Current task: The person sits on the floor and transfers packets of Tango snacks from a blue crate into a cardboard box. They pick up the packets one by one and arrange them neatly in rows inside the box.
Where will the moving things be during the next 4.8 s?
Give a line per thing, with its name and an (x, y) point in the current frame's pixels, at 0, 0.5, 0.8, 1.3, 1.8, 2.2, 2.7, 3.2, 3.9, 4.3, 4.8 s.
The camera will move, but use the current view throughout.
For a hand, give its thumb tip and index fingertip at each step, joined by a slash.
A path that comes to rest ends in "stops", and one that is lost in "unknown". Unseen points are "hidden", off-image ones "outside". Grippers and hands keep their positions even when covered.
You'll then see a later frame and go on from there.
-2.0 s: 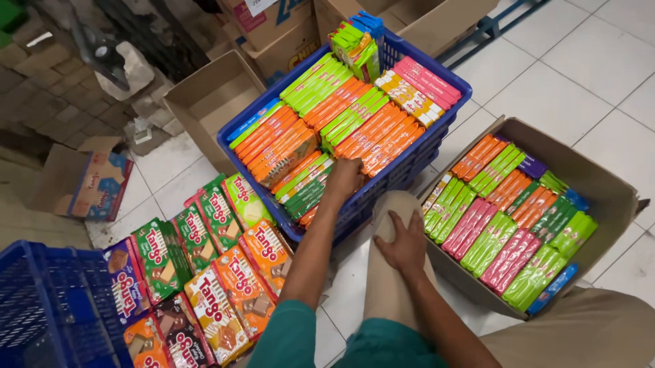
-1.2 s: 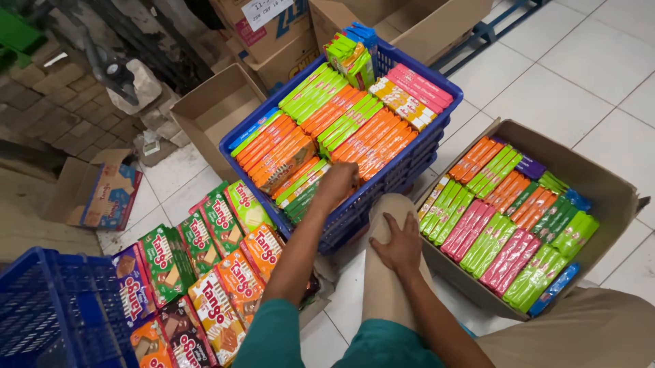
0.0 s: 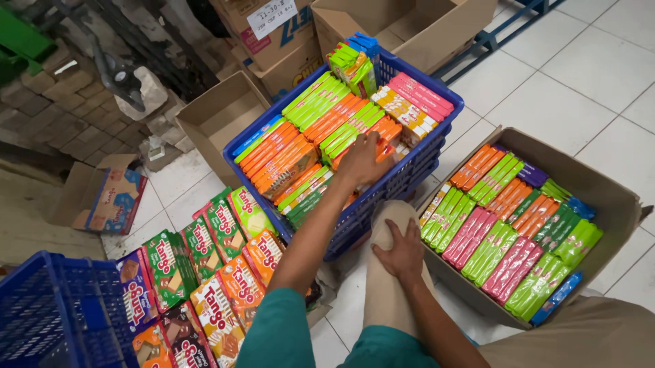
bunch of orange wafer packets: (379, 149) (403, 143) (479, 183) (554, 182) (529, 181) (523, 185) stops
bunch of orange wafer packets: (372, 137) (372, 137) (372, 137) (372, 137) (372, 137) (372, 137) (382, 139) (380, 138) (554, 207) (565, 197) (554, 194)
left hand: (398, 161)/(380, 146) (397, 167)/(409, 122) (498, 229)/(507, 214) (479, 224)/(483, 200) (481, 225)/(471, 213) (481, 201)/(481, 196) (384, 163)/(371, 135) (383, 160)/(365, 136) (525, 238)/(530, 197) (472, 227)/(475, 207) (486, 224)/(478, 207)
right hand: (373, 249)/(388, 223) (412, 224)/(412, 214) (520, 183)/(478, 183) (545, 175)/(592, 172) (512, 177)/(535, 176) (487, 183)/(508, 176) (392, 238)/(399, 214) (402, 234)/(413, 210) (545, 203)/(568, 203) (567, 180)/(602, 190) (547, 186)/(577, 191)

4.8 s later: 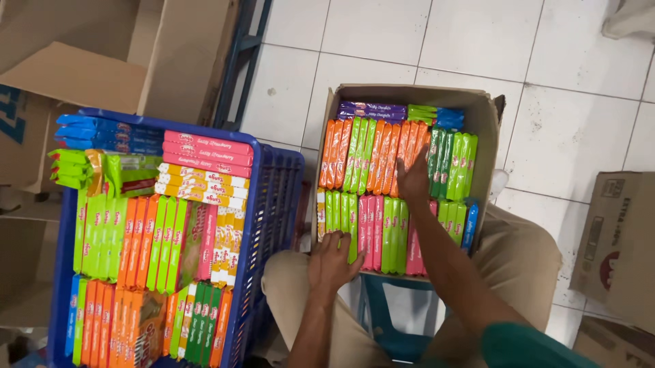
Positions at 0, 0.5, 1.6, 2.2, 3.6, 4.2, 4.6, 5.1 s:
bunch of lime green wafer packets: (167, 244) (167, 244) (164, 241) (388, 231) (434, 156) stops
bunch of orange wafer packets: (138, 241) (138, 241) (138, 241) (138, 241) (138, 241) (138, 241) (138, 228) (121, 230)
left hand: (365, 254)/(349, 239) (358, 264)/(348, 255) (180, 282)/(142, 265) (373, 276)/(355, 242) (372, 264)/(359, 261) (158, 282)/(134, 275) (153, 244)/(116, 242) (139, 269)/(94, 260)
right hand: (400, 159)/(429, 144) (357, 196)/(371, 172) (269, 331)/(259, 298) (387, 258)/(419, 214) (387, 186)/(399, 168) (262, 322)/(254, 291) (258, 319)/(251, 288) (258, 325)/(249, 290)

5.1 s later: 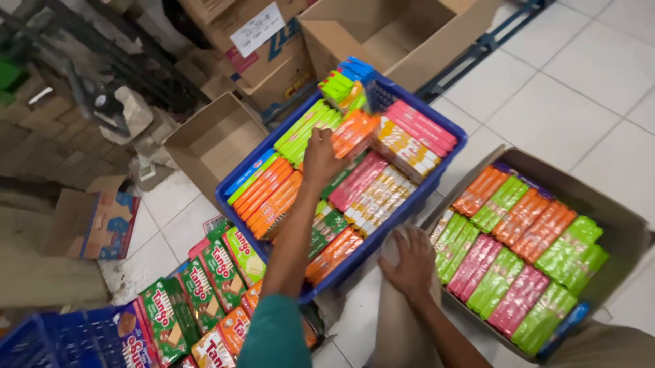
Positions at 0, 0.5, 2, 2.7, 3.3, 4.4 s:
bunch of orange wafer packets: (351, 135) (510, 246) (600, 263) stops
bunch of white and gold wafer packets: (407, 146) (407, 146) (407, 146) (405, 141) (392, 152) (571, 180)
left hand: (350, 164)/(332, 139) (517, 260)/(502, 227) (493, 263)/(485, 252) (392, 165)/(413, 148) (408, 154)/(419, 140) (516, 231)/(512, 201)
right hand: (380, 262)/(394, 232) (522, 268)/(563, 241) (531, 252)/(541, 247) (384, 260)/(400, 231) (387, 259)/(399, 229) (573, 194)/(597, 166)

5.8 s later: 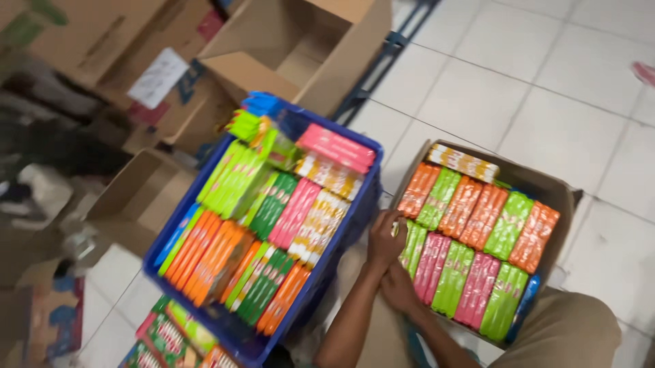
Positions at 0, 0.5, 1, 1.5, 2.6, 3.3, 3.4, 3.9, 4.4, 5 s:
bunch of orange wafer packets: (217, 262) (217, 252) (227, 248) (236, 236) (526, 289) (537, 293) (539, 294) (531, 304) stops
left hand: (403, 221)/(406, 214) (217, 278)/(196, 264) (219, 275)/(208, 260) (237, 283)/(210, 260) (454, 349)/(449, 324) (451, 352)/(449, 330) (449, 345)/(448, 328) (255, 287)/(250, 280) (208, 249)/(184, 239) (205, 256)/(178, 239)
right hand: (381, 273)/(376, 259) (331, 322)/(330, 295) (330, 320)/(328, 296) (319, 321)/(322, 290) (508, 315)/(544, 296) (511, 310)/(557, 301) (504, 309)/(541, 295) (301, 306)/(301, 294) (266, 295)/(280, 290) (265, 297)/(273, 285)

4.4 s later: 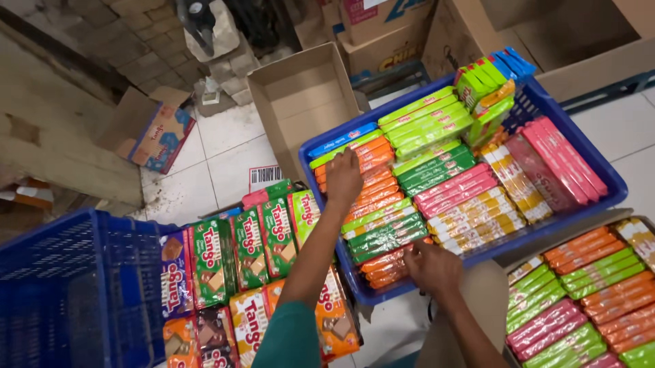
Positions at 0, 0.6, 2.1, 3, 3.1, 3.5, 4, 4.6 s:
bunch of orange wafer packets: (360, 159) (361, 158) outside outside stops
lime green wafer packet: (348, 147) (348, 147) (348, 147) (348, 147) (348, 147) (348, 147) (354, 140) (467, 201)
left hand: (369, 176)/(355, 154) (366, 181)/(354, 151) outside (519, 342)/(531, 334) (479, 301)/(488, 292) (357, 173)/(351, 152) (349, 145)/(349, 137) (452, 213)/(448, 190)
right hand: (405, 255)/(418, 259) (404, 255)/(414, 250) outside (515, 336)/(536, 317) (478, 314)/(495, 295) (397, 257)/(410, 258) (394, 256)/(412, 248) (454, 270)/(487, 235)

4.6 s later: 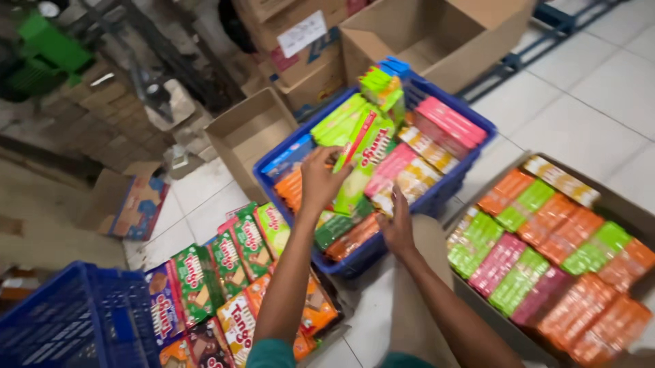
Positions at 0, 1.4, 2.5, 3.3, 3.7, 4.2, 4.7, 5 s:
lime green wafer packet: (363, 158) (580, 288) hidden hidden hidden (566, 284) stops
blue wafer packet: (288, 157) (288, 157) (288, 157) (295, 158) (312, 157) (458, 255) (544, 283) (548, 285)
left hand: (354, 169)/(345, 153) (493, 308)/(491, 293) (296, 168)/(290, 159) (289, 165)/(290, 160) (309, 174)/(301, 159) (441, 258)/(435, 246) (483, 302)/(480, 292) (486, 300)/(480, 289)
right hand: (375, 215)/(397, 185) (541, 297)/(560, 284) (345, 235)/(351, 229) (344, 228)/(351, 226) (342, 229)/(346, 214) (465, 268)/(479, 242) (530, 291)/(539, 279) (531, 290)/(543, 280)

